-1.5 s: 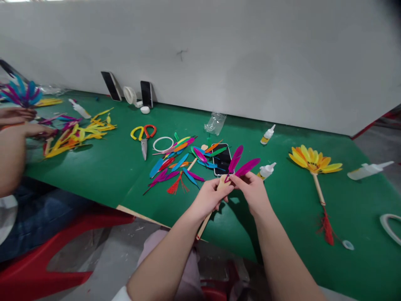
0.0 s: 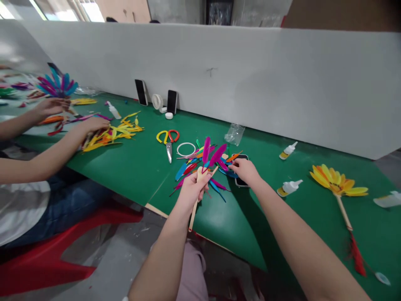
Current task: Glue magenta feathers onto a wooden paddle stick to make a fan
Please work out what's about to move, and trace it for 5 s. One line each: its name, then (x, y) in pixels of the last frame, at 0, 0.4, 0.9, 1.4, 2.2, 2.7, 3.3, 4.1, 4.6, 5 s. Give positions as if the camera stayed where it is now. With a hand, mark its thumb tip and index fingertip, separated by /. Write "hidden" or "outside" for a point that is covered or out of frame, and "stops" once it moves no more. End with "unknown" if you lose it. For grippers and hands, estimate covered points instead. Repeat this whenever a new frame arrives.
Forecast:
wooden paddle stick with magenta feathers: (201, 176) (194, 175) (221, 185) (223, 187) (214, 183) (226, 194) (229, 195) stops
magenta feather: hidden hidden hidden (219, 162) (259, 158) (235, 170) (231, 172) (231, 172) (230, 172) (225, 169)
left hand: (210, 173)/(210, 173) (203, 173)/(205, 174) (229, 187)/(232, 189) (232, 191)/(236, 193) (224, 184)/(225, 185) (238, 196)/(238, 198) (241, 199)/(241, 201) (241, 197)/(241, 202) (240, 194)/(242, 201) (239, 194)/(243, 202)
right hand: (229, 165)/(232, 169) (217, 186)/(217, 184) unknown

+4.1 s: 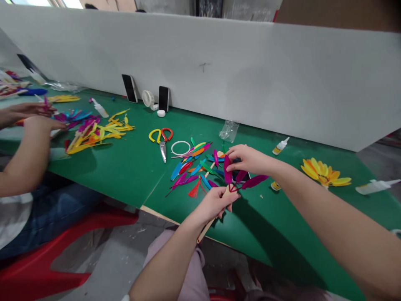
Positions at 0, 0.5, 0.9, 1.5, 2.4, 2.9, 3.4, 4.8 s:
wooden paddle stick with magenta feathers: (227, 191) (228, 191) (228, 191) (229, 192) (247, 190) (215, 179) (205, 179) (204, 178)
magenta feather: (227, 170) (227, 170) (221, 167) (225, 186) (225, 186) (225, 186) (220, 184) (237, 230)
left hand: (238, 194)/(238, 199) (237, 191)/(239, 198) (236, 191)/(240, 198) (238, 194)/(238, 201) (260, 194)/(255, 192) (229, 182)/(224, 182) (216, 179)/(212, 182) (216, 179)/(213, 179)
right hand: (224, 170)/(230, 170) (224, 169)/(231, 169) (225, 164)/(227, 164) (224, 160)/(229, 165) (247, 215)/(244, 223) (242, 189)/(239, 189) (221, 190)/(225, 192) (244, 229)/(241, 232)

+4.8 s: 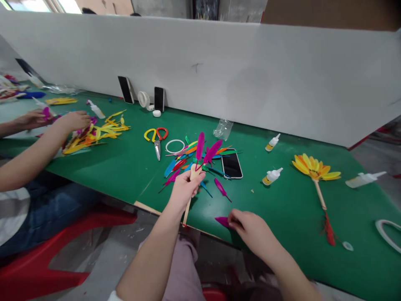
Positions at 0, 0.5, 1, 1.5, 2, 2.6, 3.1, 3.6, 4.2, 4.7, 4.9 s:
wooden paddle stick with magenta feathers: (194, 173) (204, 171) (254, 197) (261, 222) (253, 216) (248, 211) (248, 213) stops
magenta feather: (224, 222) (311, 213) (327, 190) (290, 183) (270, 194) (265, 194) (265, 198) (266, 200) stops
left hand: (205, 174)/(204, 174) (216, 172)/(213, 173) (266, 205)/(261, 205) (270, 232)/(266, 234) (258, 234)/(255, 224) (253, 217)/(245, 209) (253, 220)/(242, 214) stops
right hand: (233, 221)/(230, 225) (310, 216)/(308, 197) (329, 216)/(348, 194) (289, 181)/(280, 167) (270, 193)/(265, 188) (265, 193)/(259, 185) (265, 197)/(258, 188) (265, 200)/(260, 192) (266, 202)/(259, 195) (266, 202)/(259, 194) (265, 199)/(257, 193)

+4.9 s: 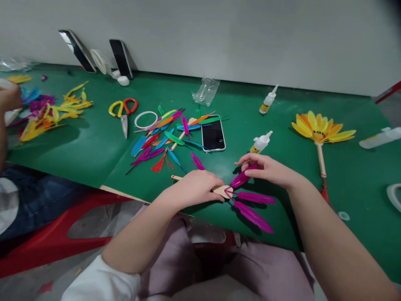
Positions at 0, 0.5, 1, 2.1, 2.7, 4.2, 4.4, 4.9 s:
magenta feather: (244, 177) (247, 186) (244, 184) (246, 180) stops
right hand: (245, 173)/(238, 166) (242, 182)/(237, 174) (239, 188)/(235, 189) (241, 186)/(241, 189) stops

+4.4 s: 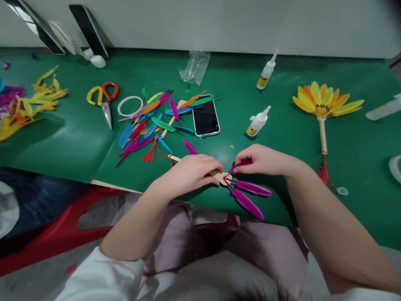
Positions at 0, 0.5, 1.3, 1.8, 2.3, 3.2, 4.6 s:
magenta feather: (242, 165) (242, 164) (243, 161) (243, 163) (244, 162) (244, 176) (244, 176)
white glue bottle with yellow label: (258, 123) (258, 123) (258, 123) (258, 123) (258, 123) (257, 122) (237, 155)
right hand: (235, 172)/(238, 174) (235, 172)/(238, 174) (237, 168)/(239, 170) (238, 172)/(240, 173) (237, 171)/(240, 173) (248, 136)/(252, 124) (234, 162)/(234, 153)

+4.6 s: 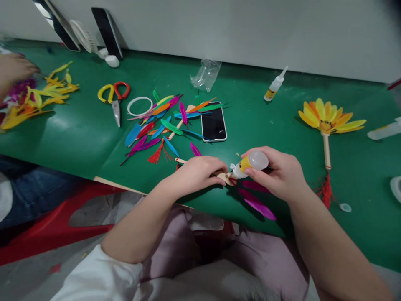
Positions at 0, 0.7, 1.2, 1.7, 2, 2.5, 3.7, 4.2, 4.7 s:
white glue bottle with yellow label: (249, 164) (249, 163) (247, 162) (247, 163) (248, 163) (261, 156) (250, 160) stops
right hand: (243, 170)/(243, 161) (242, 170)/(243, 160) (240, 171)/(242, 160) (241, 170)/(243, 161) (242, 170)/(244, 161) (272, 153)/(257, 148) (243, 170)/(244, 158) stops

